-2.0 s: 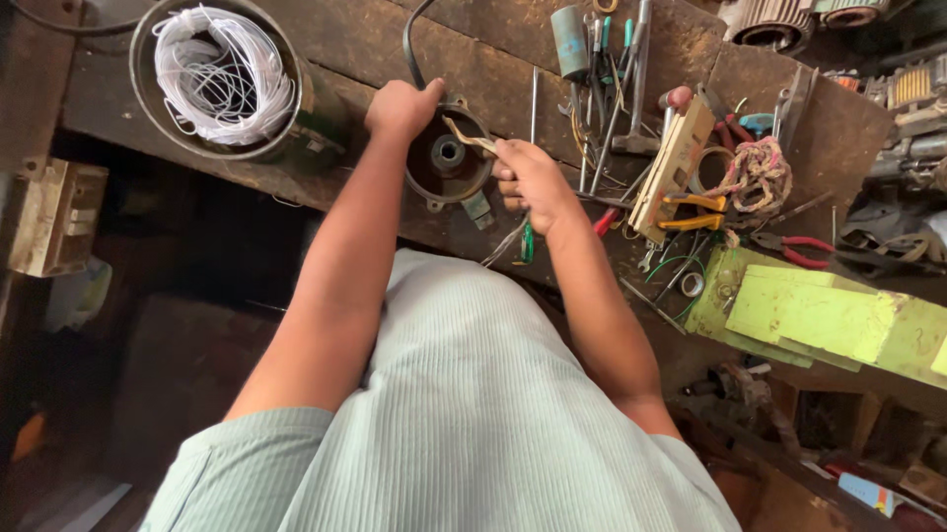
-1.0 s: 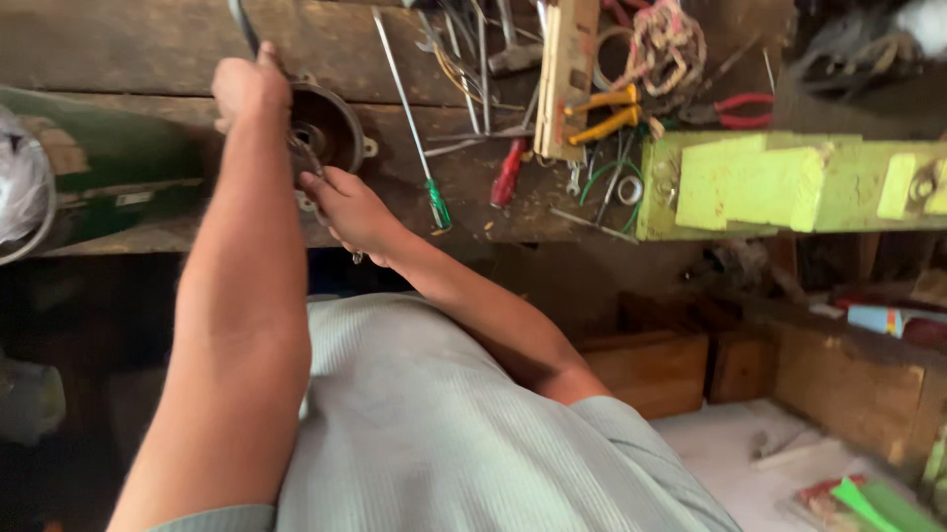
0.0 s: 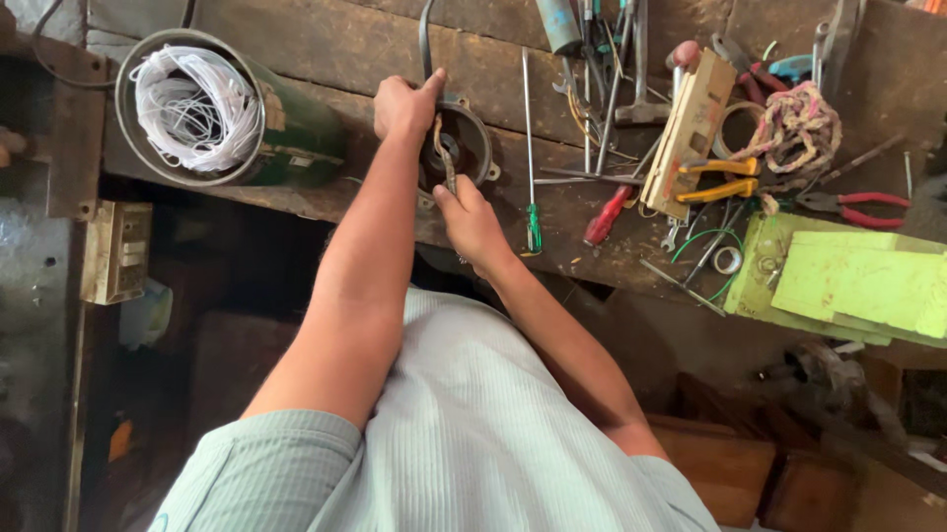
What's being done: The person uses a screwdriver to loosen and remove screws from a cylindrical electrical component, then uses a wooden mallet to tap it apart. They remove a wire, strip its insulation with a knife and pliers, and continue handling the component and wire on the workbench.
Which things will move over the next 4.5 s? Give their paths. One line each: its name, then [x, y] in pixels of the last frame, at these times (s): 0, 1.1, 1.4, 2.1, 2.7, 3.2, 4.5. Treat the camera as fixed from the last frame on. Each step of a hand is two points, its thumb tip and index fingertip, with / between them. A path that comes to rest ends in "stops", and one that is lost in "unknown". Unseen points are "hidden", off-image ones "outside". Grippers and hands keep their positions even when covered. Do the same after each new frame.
round metal motor end cover: [457, 148] [425, 152] stops
dark flat cable with beige wrapped end: [444, 154] [446, 105] [367, 160] [367, 160] [367, 160] [367, 160] hidden
left hand: [444, 67]/[418, 92] [376, 148]/[362, 108] [360, 200]/[359, 174] [375, 202]/[378, 194] [514, 311]/[518, 305] [644, 403]/[659, 405] [776, 314]/[754, 298]
right hand: [437, 185]/[445, 203] [548, 97]/[544, 113] [515, 225]/[526, 215] outside [496, 470]/[522, 456] [607, 509]/[634, 494] outside

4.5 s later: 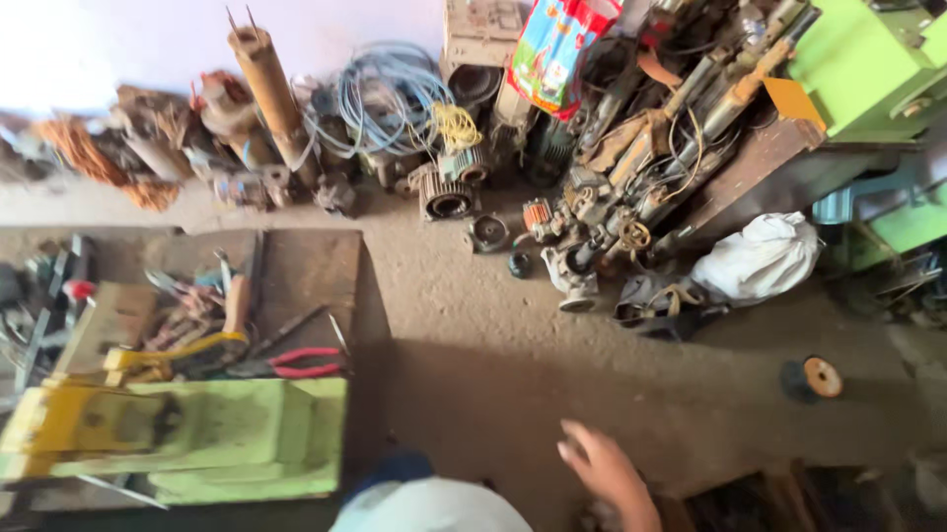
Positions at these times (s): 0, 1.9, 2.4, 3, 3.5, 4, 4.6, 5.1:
small tan oil bottle with red nozzle: hidden hidden [411, 316] outside outside outside outside outside
left hand: [335, 490]/[327, 478] [516, 298]/[515, 324] [589, 382]/[592, 395] outside outside outside outside outside

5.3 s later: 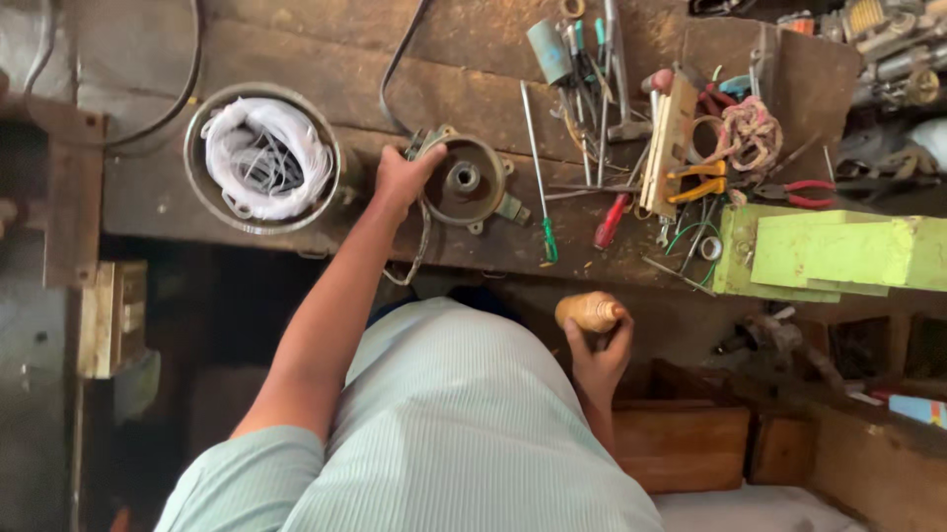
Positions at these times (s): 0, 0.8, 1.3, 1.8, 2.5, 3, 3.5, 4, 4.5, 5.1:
round metal motor end cover: [463, 180] [488, 183] [500, 190] [506, 188] [512, 188] [517, 189] [518, 180] [453, 161] [448, 160] [451, 168]
dark flat cable with beige wrapped end: [425, 222] [470, 121] [489, 127] [496, 127] [507, 130] [517, 131] [517, 128] [421, 185] [416, 186] [459, 142]
small tan oil bottle with red nozzle: [589, 312] [582, 184] [551, 155] [562, 149] [574, 155] [581, 154] [591, 140] [589, 141] [578, 165] [578, 165]
left hand: [441, 149]/[408, 152] [476, 194]/[466, 155] [483, 205]/[477, 167] [486, 204]/[481, 165] [495, 204]/[491, 166] [501, 207]/[498, 165] [505, 193]/[499, 157] [449, 126]/[413, 111] [434, 123]/[414, 104] [425, 96]/[388, 87]
right hand: [568, 319]/[609, 298] [579, 206]/[592, 154] [554, 178]/[535, 131] [571, 172]/[548, 126] [583, 180]/[565, 138] [589, 175]/[572, 137] [583, 170]/[607, 117] [572, 154]/[597, 114] [422, 252]/[408, 230] [545, 116]/[515, 129]

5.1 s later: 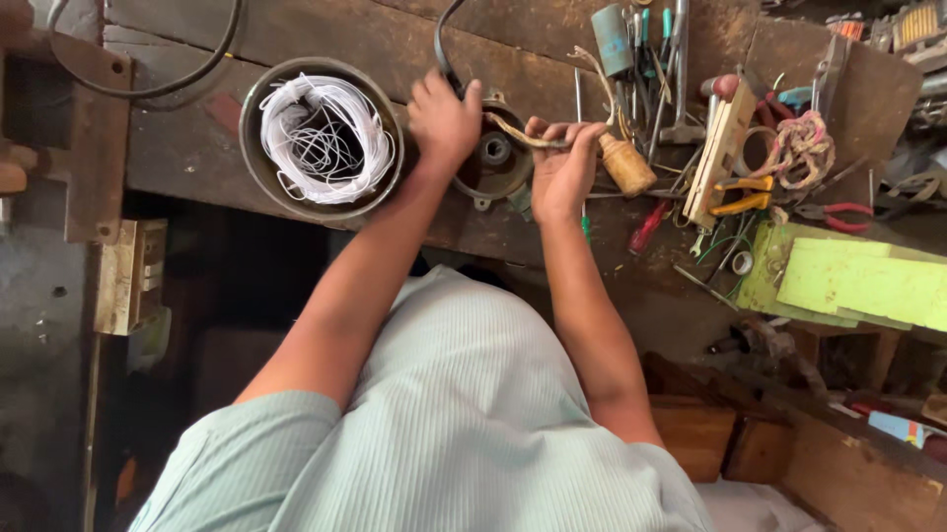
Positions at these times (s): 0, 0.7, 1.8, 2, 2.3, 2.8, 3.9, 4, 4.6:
round metal motor end cover: [493, 154] [480, 158] [493, 153] [496, 151] [502, 154] [504, 154] [506, 139] stops
dark flat cable with beige wrapped end: [518, 134] [536, 154] [605, 243] [565, 216] [556, 195] [541, 168] [532, 150] [532, 151] [526, 135]
left hand: [478, 75]/[439, 61] [511, 58]/[482, 83] unknown
right hand: [613, 118]/[577, 127] [573, 139]/[555, 182] [812, 398]/[758, 414] [753, 337]/[719, 352] [620, 290]/[640, 264] [567, 175]/[568, 186] [547, 173]/[552, 177] [549, 171]/[553, 175] [546, 161]/[540, 172]

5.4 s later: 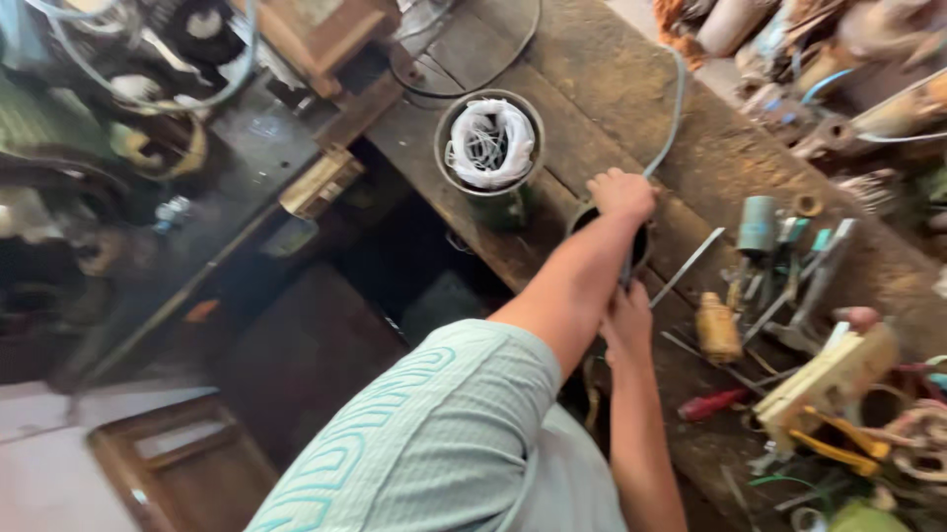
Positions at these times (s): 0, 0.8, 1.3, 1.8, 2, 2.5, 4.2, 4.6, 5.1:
round metal motor end cover: [618, 244] [607, 236] [615, 243] [626, 256] [626, 256] [634, 254] [639, 311] [644, 292] [631, 162]
dark flat cable with beige wrapped end: [627, 269] [629, 335] [636, 418] [618, 309] [619, 305] [623, 314] [653, 366] [668, 336] [661, 301]
left hand: [669, 184]/[634, 177] [676, 183]/[641, 176] [670, 164]/[633, 171] [661, 142]/[628, 151] [663, 141]/[631, 151] [659, 140]/[635, 164] unknown
right hand: [610, 277]/[609, 281] [607, 444]/[619, 441] outside [600, 353]/[592, 360] [591, 352]/[591, 361] [597, 359]/[600, 370] [648, 450]/[632, 447] [667, 379]/[649, 379] [661, 425]/[661, 412]

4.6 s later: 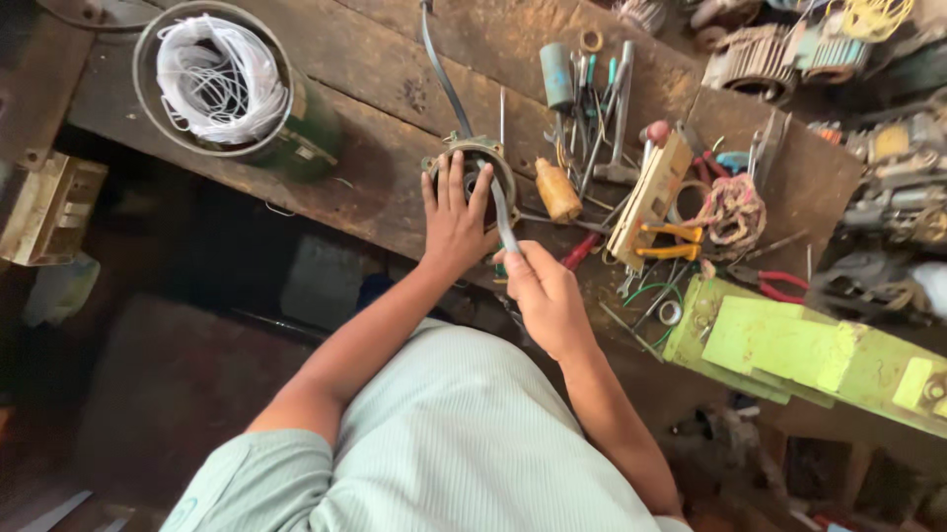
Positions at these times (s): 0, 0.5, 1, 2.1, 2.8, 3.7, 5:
round metal motor end cover: [473, 177] [403, 40] outside [403, 32] [403, 32] [403, 32] hidden
dark flat cable with beige wrapped end: [502, 214] [483, 182] [533, 172] [412, 207] [459, 259] [438, 244] [369, 163]
grey metal cutting pliers: hidden hidden hidden hidden hidden [631, 179] [391, 250]
left hand: [511, 215]/[487, 156] [467, 52]/outside [456, 9]/outside [424, 110]/[423, 89] [379, 246]/[373, 217] [374, 240]/[370, 222] [331, 214]/[340, 175]
right hand: [515, 255]/[501, 261] [525, 298]/[522, 286] [609, 361]/[620, 367] [473, 246]/[463, 241] [582, 189]/[586, 180] [630, 188]/[656, 168] [375, 309]/[386, 299]

